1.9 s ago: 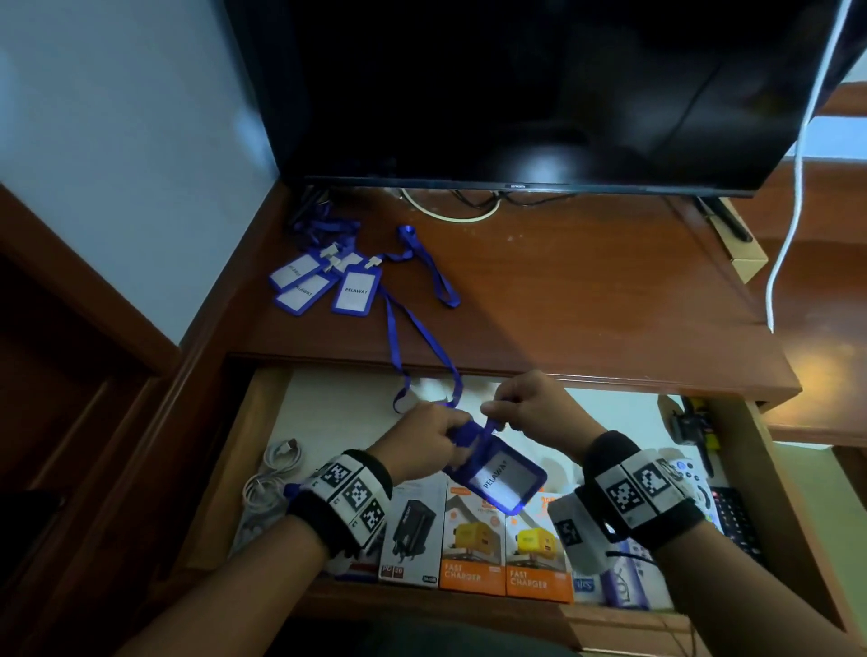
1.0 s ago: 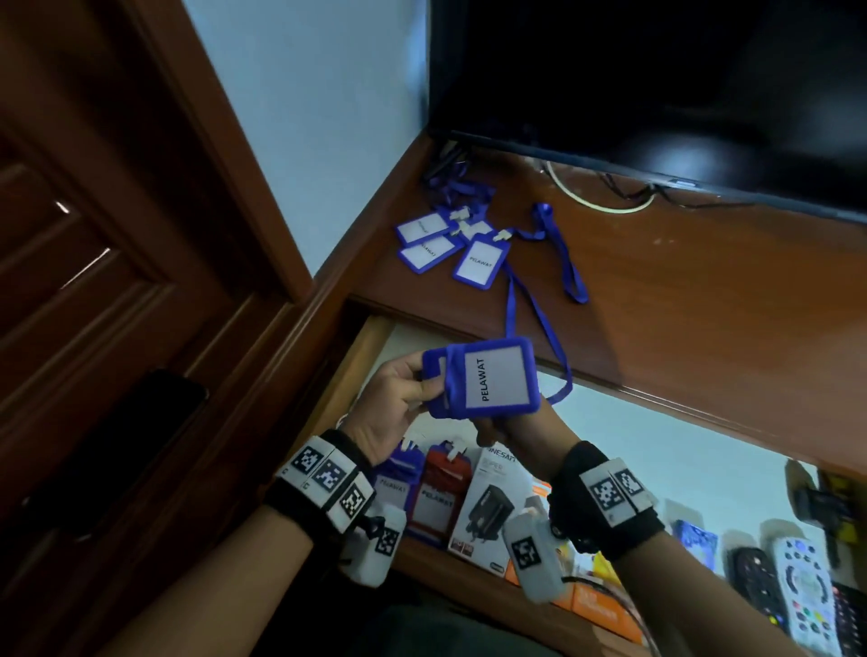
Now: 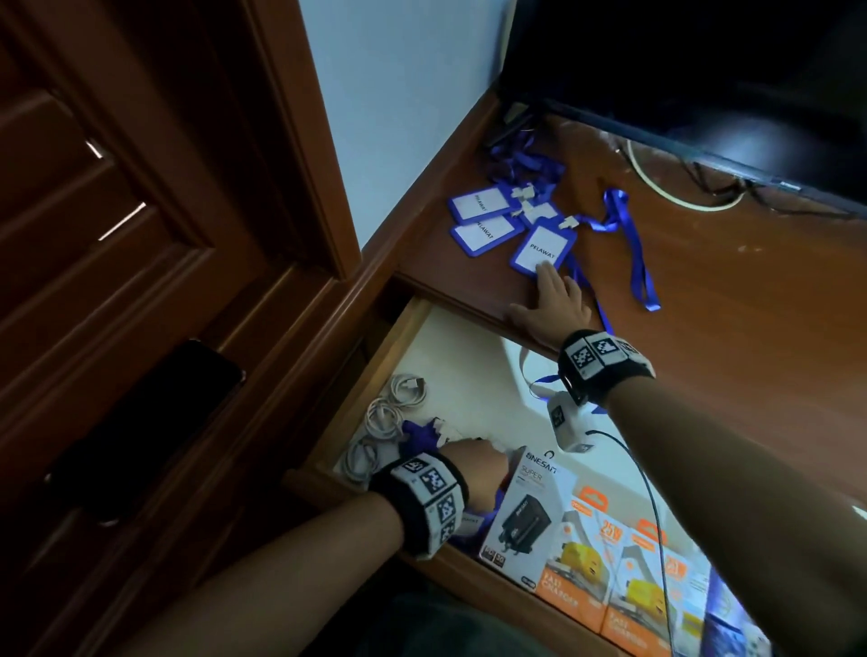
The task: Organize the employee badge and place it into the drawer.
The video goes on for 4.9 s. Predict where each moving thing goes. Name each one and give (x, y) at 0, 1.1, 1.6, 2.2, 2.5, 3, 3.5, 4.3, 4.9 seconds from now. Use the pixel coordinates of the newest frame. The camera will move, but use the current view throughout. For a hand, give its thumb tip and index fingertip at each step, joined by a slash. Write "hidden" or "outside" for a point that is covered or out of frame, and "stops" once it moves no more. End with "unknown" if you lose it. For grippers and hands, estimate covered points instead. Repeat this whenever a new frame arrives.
blue badge holder with lanyard: (477, 526) (469, 509) stops
blue badge holder with lanyard: (542, 249) (658, 412) (658, 426) (777, 568) (740, 524) (669, 493) (600, 493) (617, 469) (578, 506)
left hand: (486, 491)/(479, 490) (567, 424)/(563, 417) (664, 419)/(686, 408) (797, 552)/(847, 538) (750, 529)/(786, 497) (663, 515)/(664, 437) (592, 476)/(578, 450) (583, 464)/(585, 461) (570, 499)/(568, 505)
right hand: (508, 305)/(539, 261) (664, 415)/(663, 418) (743, 516)/(704, 467) outside/(846, 536) (769, 572)/(747, 553) (737, 541)/(753, 588) (650, 515)/(658, 570) (700, 525)/(680, 571) (621, 494)/(601, 517)

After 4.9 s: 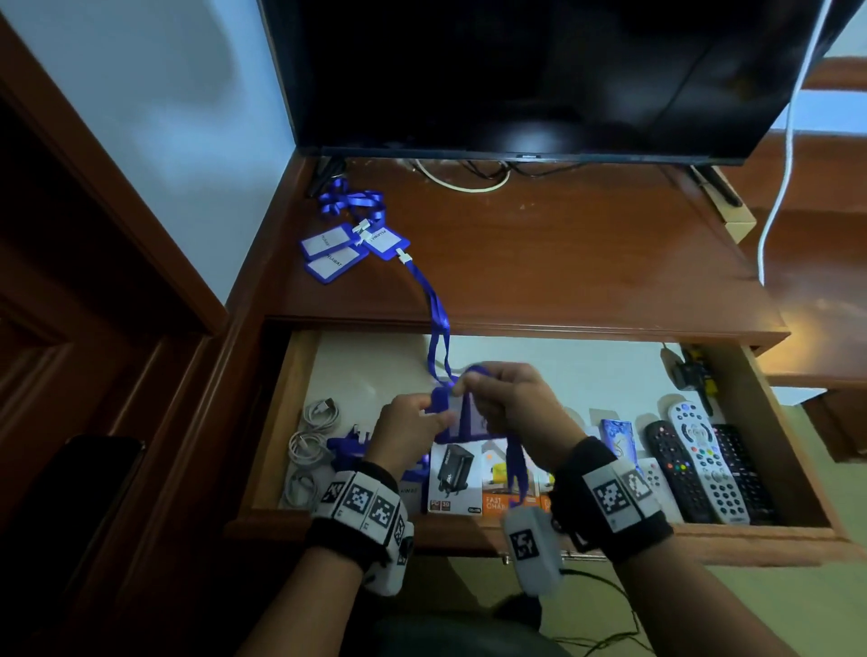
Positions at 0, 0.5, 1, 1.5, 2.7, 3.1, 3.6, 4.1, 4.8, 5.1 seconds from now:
blue badge holder with lanyard: (463, 413) (473, 458) (441, 367) (382, 367) (450, 480) (366, 458) (344, 481) (344, 474) (361, 478) (361, 478)
blue badge holder with lanyard: (385, 241) (385, 241) (385, 241) (385, 241) (385, 241) (385, 241) (385, 241) (385, 241) (391, 258) (446, 338)
left hand: (455, 409)/(457, 416) (445, 436)/(453, 435) (413, 373)/(424, 368) (365, 379)/(376, 385) (415, 459)/(430, 439) (343, 441)/(346, 443) (341, 454)/(340, 456) (352, 446)/(358, 438) (391, 358)/(387, 343) (456, 351)/(442, 301)
right hand: (469, 376)/(461, 396) (484, 386)/(468, 396) (463, 398)/(461, 434) (439, 430)/(445, 447) (437, 455)/(439, 462) (478, 431)/(476, 440) (473, 390)/(469, 393) (427, 318)/(449, 303) (451, 308)/(447, 308) (472, 299)/(472, 295)

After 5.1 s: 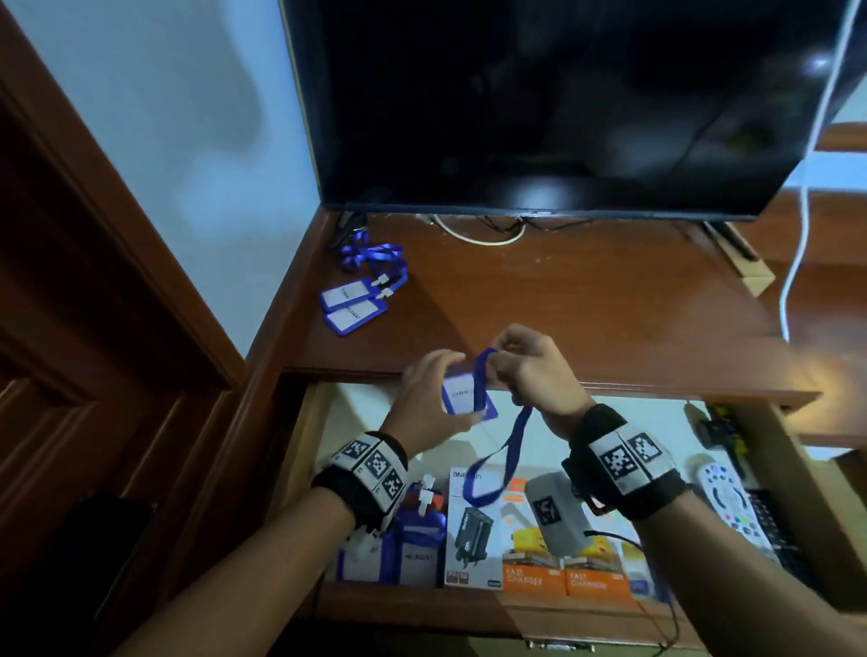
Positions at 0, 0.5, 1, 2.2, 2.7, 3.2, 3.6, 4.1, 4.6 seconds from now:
blue badge holder with lanyard: (466, 396) (537, 483) (528, 404) (492, 410) (491, 417) (494, 421) (505, 497) (472, 378) (478, 422)
left hand: (477, 413)/(463, 359) (542, 460)/(537, 465) (534, 379)/(516, 396) (471, 400)/(456, 370) (465, 426)/(465, 425) (469, 427)/(470, 419) (462, 481)/(479, 478) (442, 397)/(447, 374) (437, 432)/(451, 416)
right hand: (496, 362)/(497, 360) (603, 355)/(611, 357) (529, 420)/(525, 419) (528, 416)/(555, 437) (523, 421)/(524, 442) (484, 455)/(484, 477) (514, 435)/(524, 456) (473, 452)/(481, 488) (477, 456)/(489, 475)

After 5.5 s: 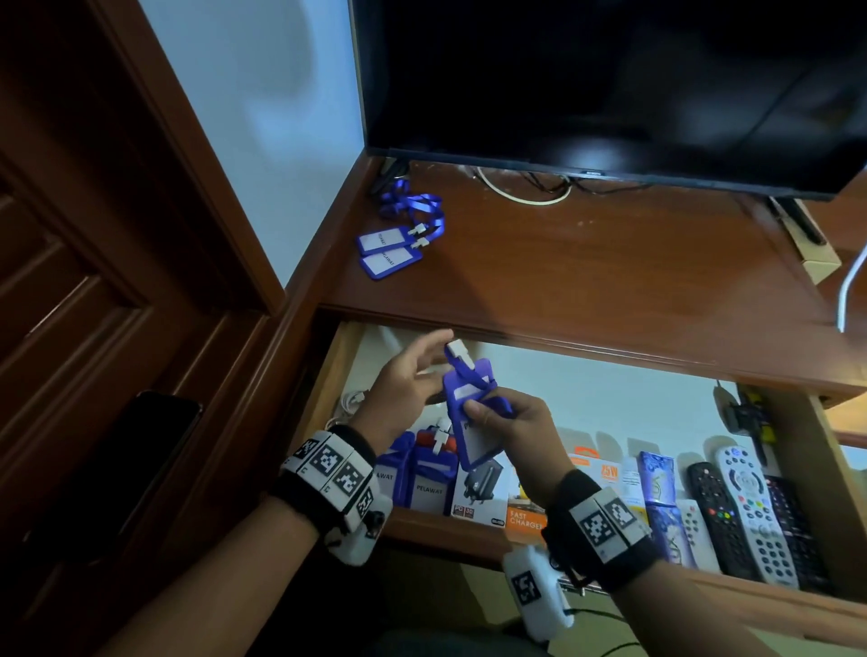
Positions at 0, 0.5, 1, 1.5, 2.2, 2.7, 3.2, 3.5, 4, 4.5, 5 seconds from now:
blue badge holder with lanyard: (473, 413) (437, 423) (381, 455) (370, 462) (373, 461) (408, 464) stops
blue badge holder with lanyard: (390, 260) (390, 260) (390, 260) (379, 260) (443, 302) (496, 337) (527, 391) (540, 382) (527, 337) (528, 372) (497, 297)
left hand: (447, 368)/(457, 334) (434, 416)/(435, 396) (385, 448)/(384, 427) (375, 463)/(373, 443) (372, 456)/(369, 434) (455, 346)/(441, 362) (527, 365)/(535, 341) (537, 352)/(551, 322) (510, 324)/(493, 282) (499, 357)/(509, 352) (465, 305)/(471, 300)
right hand: (468, 406)/(466, 412) (449, 417)/(438, 420) (444, 365)/(435, 369) (378, 288)/(386, 257) (448, 334)/(443, 314) (512, 357)/(497, 338) (564, 349)/(549, 328) (563, 357)/(546, 350) (549, 358)/(540, 357) (551, 375)/(545, 387) (531, 382)/(528, 405)

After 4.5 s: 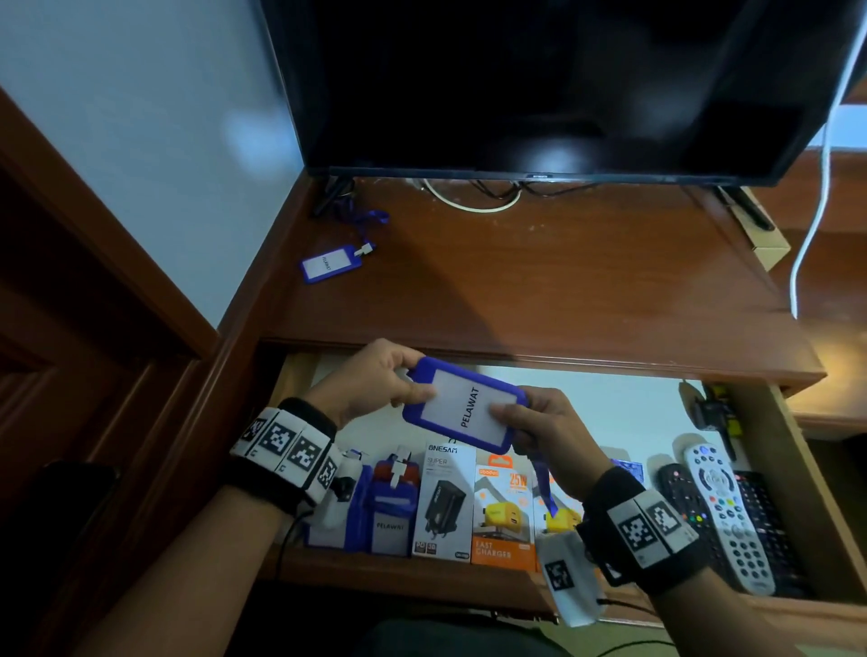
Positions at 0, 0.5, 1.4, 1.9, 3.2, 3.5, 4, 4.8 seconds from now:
blue badge holder with lanyard: (465, 404) (428, 324) (487, 437) (453, 345) (445, 427) (458, 421) (438, 415) (386, 516)
left hand: (436, 389)/(446, 382) (399, 334)/(405, 328) (459, 408)/(470, 396) (418, 353)/(429, 337) (413, 409)/(433, 391) (420, 403)/(437, 382) (404, 410)/(412, 399) (386, 469)/(388, 470)
right hand: (490, 403)/(484, 418) (471, 412)/(469, 438) (490, 393)/(501, 422) (434, 415)/(435, 454) (436, 426)/(432, 437) (450, 433)/(441, 443) (498, 444)/(495, 472) (383, 301)/(379, 308)

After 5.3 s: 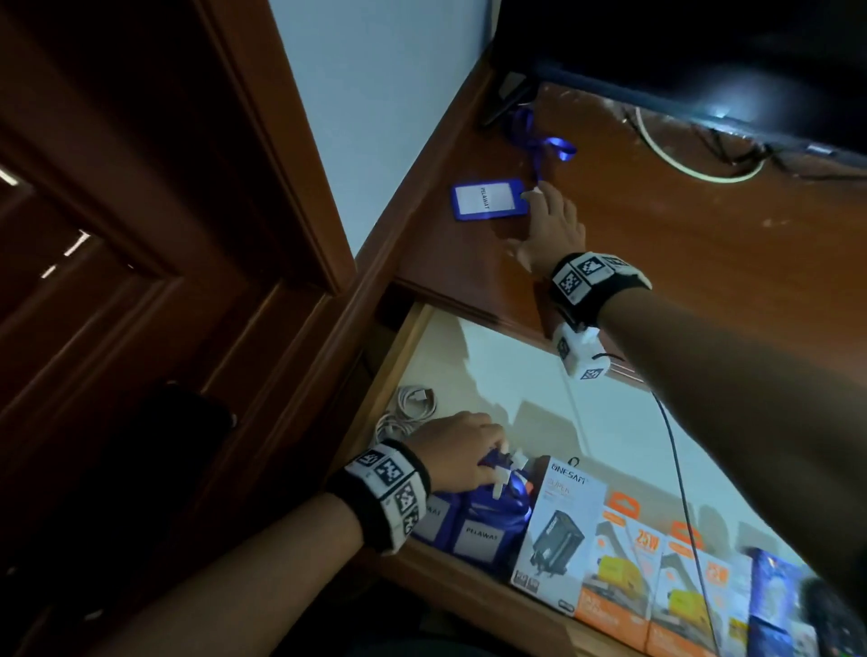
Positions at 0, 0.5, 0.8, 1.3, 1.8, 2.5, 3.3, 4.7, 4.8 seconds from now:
blue badge holder with lanyard: (489, 526) (508, 520) stops
blue badge holder with lanyard: (488, 199) (506, 244) (562, 325) (671, 378) (827, 456) outside (691, 531) (737, 508) (748, 475)
left hand: (505, 473)/(504, 449) (467, 353)/(465, 299) (473, 347)/(476, 285) (469, 355)/(475, 291) (746, 495)/(761, 402) (552, 431)/(558, 397) (763, 502)/(764, 493) (718, 510)/(712, 507) (720, 482)/(712, 479)
right hand: (506, 243)/(526, 195) (496, 298)/(531, 223) (551, 380)/(566, 302) (662, 391)/(656, 374) outside/(847, 438) outside (815, 523)/(836, 480) (801, 526)/(777, 555) (819, 523)/(778, 560)

